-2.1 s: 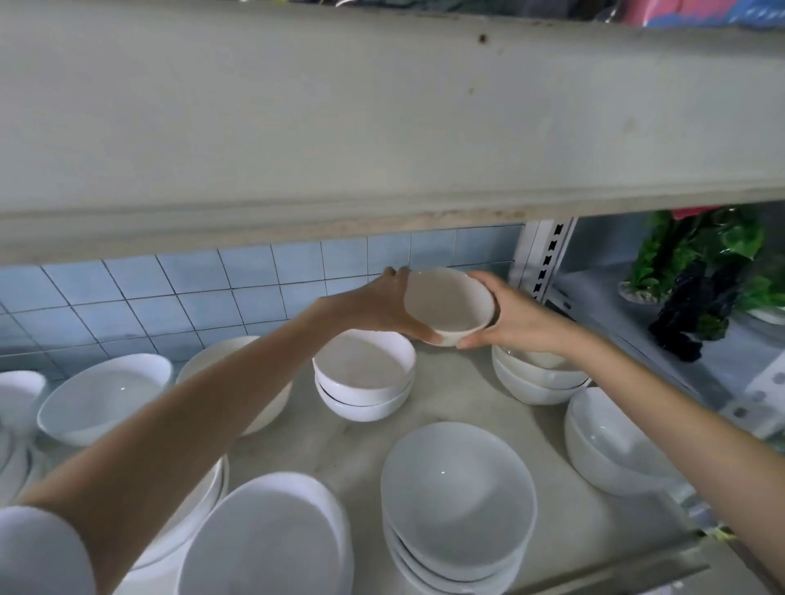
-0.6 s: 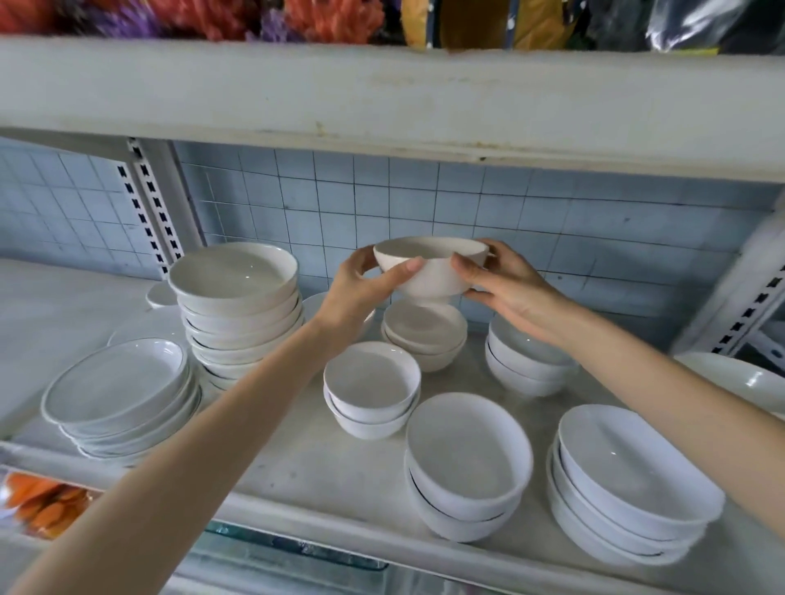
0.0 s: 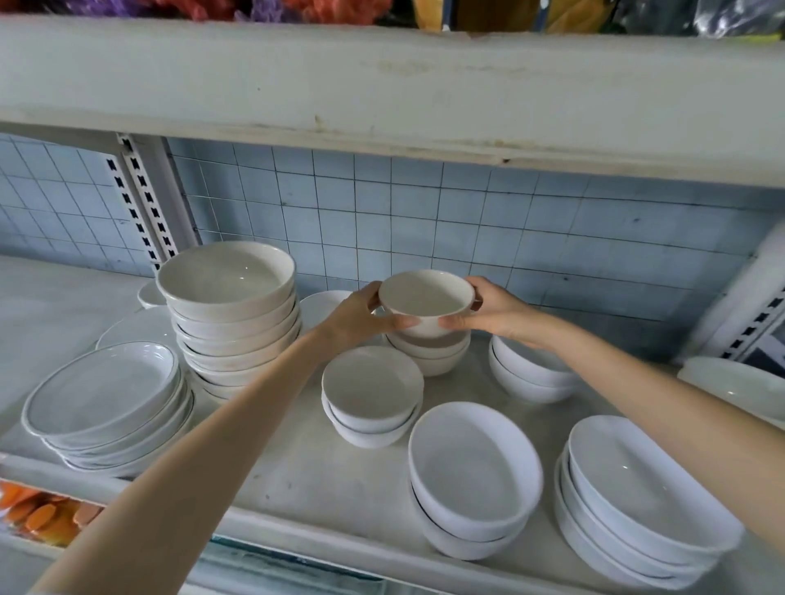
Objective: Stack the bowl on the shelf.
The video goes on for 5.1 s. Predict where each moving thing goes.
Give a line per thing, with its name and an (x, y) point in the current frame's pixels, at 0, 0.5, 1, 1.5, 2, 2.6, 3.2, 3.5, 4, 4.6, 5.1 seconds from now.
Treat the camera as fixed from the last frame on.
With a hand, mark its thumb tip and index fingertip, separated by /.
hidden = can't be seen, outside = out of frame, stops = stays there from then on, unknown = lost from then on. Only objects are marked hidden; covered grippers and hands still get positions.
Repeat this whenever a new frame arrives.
cream bowl: (426, 302) (429, 313) (429, 314) (433, 322) stops
cream bowl: (740, 388) (740, 388) (740, 388) (740, 388) (740, 388) (740, 388) (774, 399) (767, 399) outside (669, 329) (519, 293)
left hand: (412, 323)/(401, 293) (423, 340)/(407, 311) (418, 336)/(396, 314) (435, 332)/(421, 284) (529, 344)/(523, 296) (689, 369)/(667, 327) (736, 422)/(766, 395) (728, 431)/(757, 400) outside/(723, 333) (635, 376)/(607, 291) (525, 329)/(477, 271)
right hand: (436, 325)/(444, 296) (447, 340)/(451, 313) (447, 346)/(454, 311) (508, 334)/(524, 289) (661, 380)/(695, 336) outside (773, 431)/(774, 380) (769, 439)/(765, 388) outside (683, 388)/(702, 303) (551, 319)/(536, 275)

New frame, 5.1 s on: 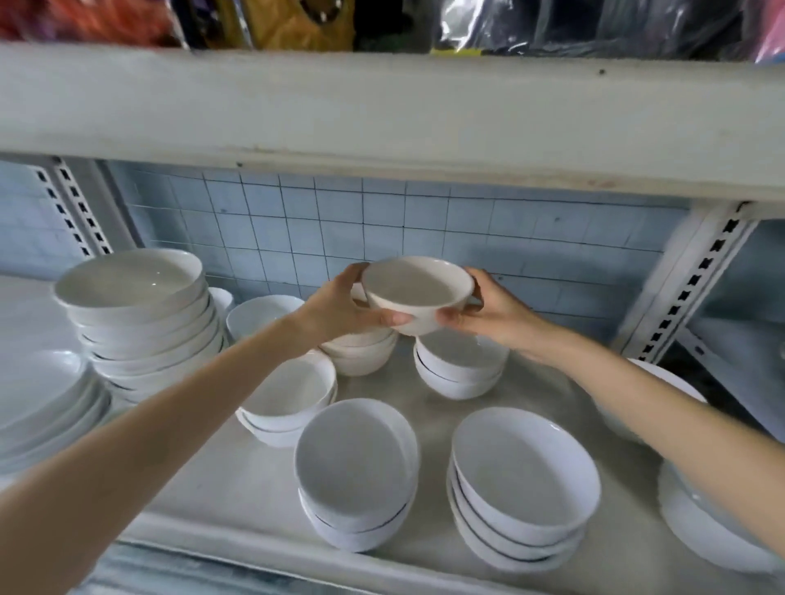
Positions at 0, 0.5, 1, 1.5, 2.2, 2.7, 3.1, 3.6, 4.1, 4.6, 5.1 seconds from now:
cream bowl: (417, 292) (358, 288) (352, 300) stops
glossy white footed bowl: (656, 395) (656, 395) (656, 395) (656, 395) (656, 395) (656, 395) (656, 395) (656, 395) (647, 396) (648, 395) (641, 383)
stack of two white bowls: (460, 362) (460, 362) (460, 362) (460, 362) (460, 362) (460, 354) (498, 362) (514, 369) (517, 368) (517, 368) (522, 376)
left hand: (417, 326)/(388, 272) (344, 316)/(332, 275) (348, 334)/(329, 293) (348, 334)/(333, 297) (439, 342)/(425, 293) (454, 378)/(433, 325) (486, 387)/(470, 331) (510, 395)/(485, 333) (515, 393)/(493, 335) (511, 391)/(494, 334) (532, 347)/(505, 284)
right hand: (437, 316)/(443, 274) (369, 305)/(382, 276) (366, 321)/(376, 287) (367, 327)/(376, 294) (465, 337)/(475, 303) (470, 382)/(477, 328) (514, 395)/(520, 348) (589, 370)/(596, 334) (625, 430)/(635, 433) (652, 406)/(650, 412) (663, 377)/(653, 375)

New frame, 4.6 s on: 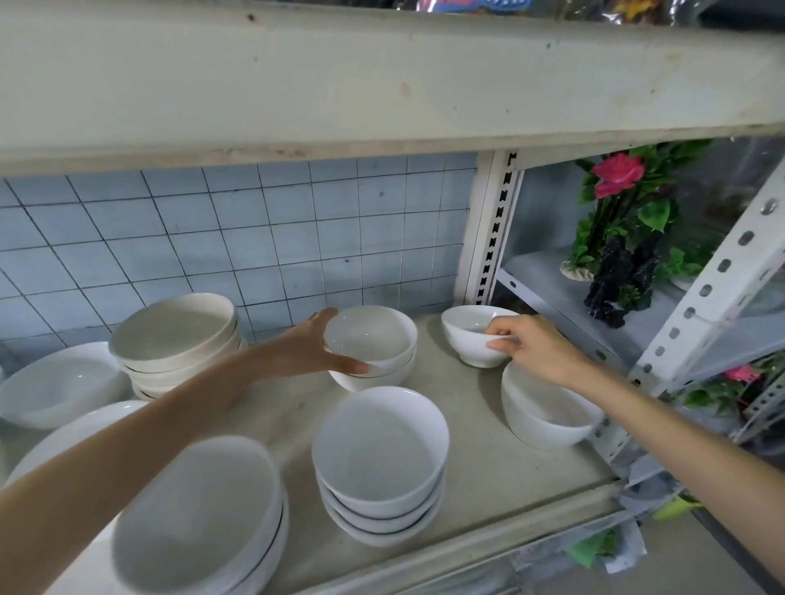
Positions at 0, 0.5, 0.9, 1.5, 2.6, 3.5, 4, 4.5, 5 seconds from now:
glossy white footed bowl: (478, 335) (470, 327) (460, 289) (422, 318) outside outside hidden hidden hidden
left hand: (370, 370)/(349, 319) (378, 322)/(344, 267) (451, 284)/(426, 279) (405, 313)/(368, 271) (95, 527)/(93, 420) outside outside outside unknown
right hand: (487, 342)/(486, 348) (488, 315)/(481, 316) (488, 271)/(481, 267) (459, 291)/(420, 276) outside/(213, 401) outside unknown

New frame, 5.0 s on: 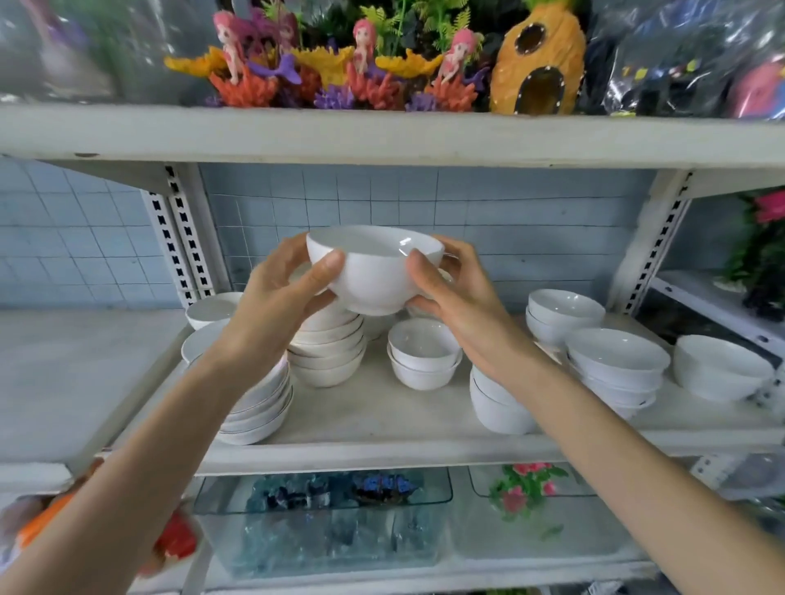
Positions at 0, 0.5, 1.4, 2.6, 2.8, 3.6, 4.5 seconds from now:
glossy white footed bowl: (374, 266) (156, 269) (177, 305) (205, 333) (209, 333) (116, 292) (270, 282)
glossy white bowl: (206, 341) (206, 341) (206, 341) (206, 341) (211, 364) (143, 330) (296, 338)
left hand: (340, 255)/(346, 243) (90, 297)/(148, 235) (167, 336)/(170, 291) (200, 378)/(195, 316) (195, 376)/(192, 314) (111, 339)/(109, 280) (234, 355)/(249, 247)
right hand: (411, 262)/(420, 243) (161, 282)/(240, 246) (177, 336)/(174, 308) (191, 356)/(232, 348) (201, 334)/(246, 328) (120, 290)/(156, 277) (275, 279)/(338, 261)

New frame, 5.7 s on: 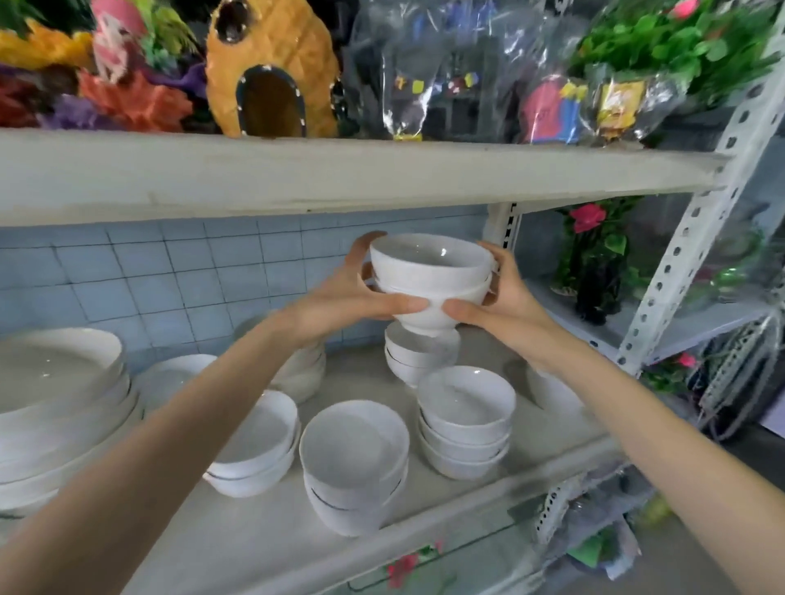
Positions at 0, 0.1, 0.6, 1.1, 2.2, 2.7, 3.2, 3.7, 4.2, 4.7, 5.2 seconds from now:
glossy white footed bowl: (432, 265) (433, 267) (423, 307) (423, 315) stops
glossy white bowl: (433, 309) (432, 303) (423, 334) (427, 339) (438, 336) stops
deep white bowl: (552, 390) (552, 390) (552, 390) (552, 390) (552, 390) (566, 378) (574, 329) (488, 296) (380, 337) (355, 420) (357, 432)
left hand: (423, 310)/(395, 238) (424, 305)/(403, 244) (421, 339)/(399, 291) (424, 329)/(400, 306) (522, 342)/(502, 299) (547, 401)/(548, 371) (554, 354)/(552, 315) (490, 314)/(456, 271) (359, 355)/(327, 306) (342, 458)/(315, 395) (356, 475)/(315, 406)
right hand: (444, 307)/(470, 245) (444, 307)/(466, 251) (429, 341)/(444, 297) (433, 340)/(442, 302) (555, 348)/(547, 325) (568, 411)/(572, 359) (605, 356)/(581, 306) (531, 318)/(494, 270) (396, 369)/(398, 306) (362, 473)/(377, 382) (366, 482)/(373, 389)

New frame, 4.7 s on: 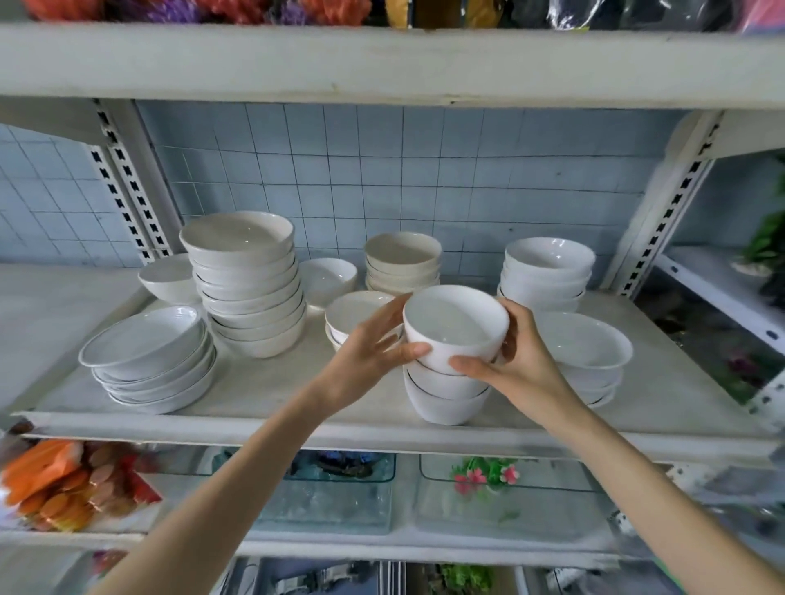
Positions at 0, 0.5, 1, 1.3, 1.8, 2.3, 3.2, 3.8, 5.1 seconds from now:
small off-white bowl: (169, 278) (169, 278) (169, 278) (169, 278) (169, 278) (169, 278) (169, 278) (169, 278) (119, 285)
small white bowl: (248, 275) (248, 275) (248, 275) (248, 275) (248, 275) (248, 275) (248, 275) (248, 275) (225, 286)
left hand: (437, 349)/(425, 298) (446, 366)/(423, 309) (381, 343)/(367, 316) (372, 357)/(321, 310) (380, 362)/(344, 314) (227, 330)/(228, 291) outside/(19, 278) (146, 282)/(146, 274) (78, 291)/(119, 287)
right hand: (452, 367)/(482, 299) (453, 373)/(477, 304) (471, 286)/(458, 257) (434, 271)/(420, 268) (387, 304)/(408, 318) (326, 279)/(336, 262) (41, 306)/(86, 249) (110, 287)/(149, 252) (202, 295)/(181, 292)

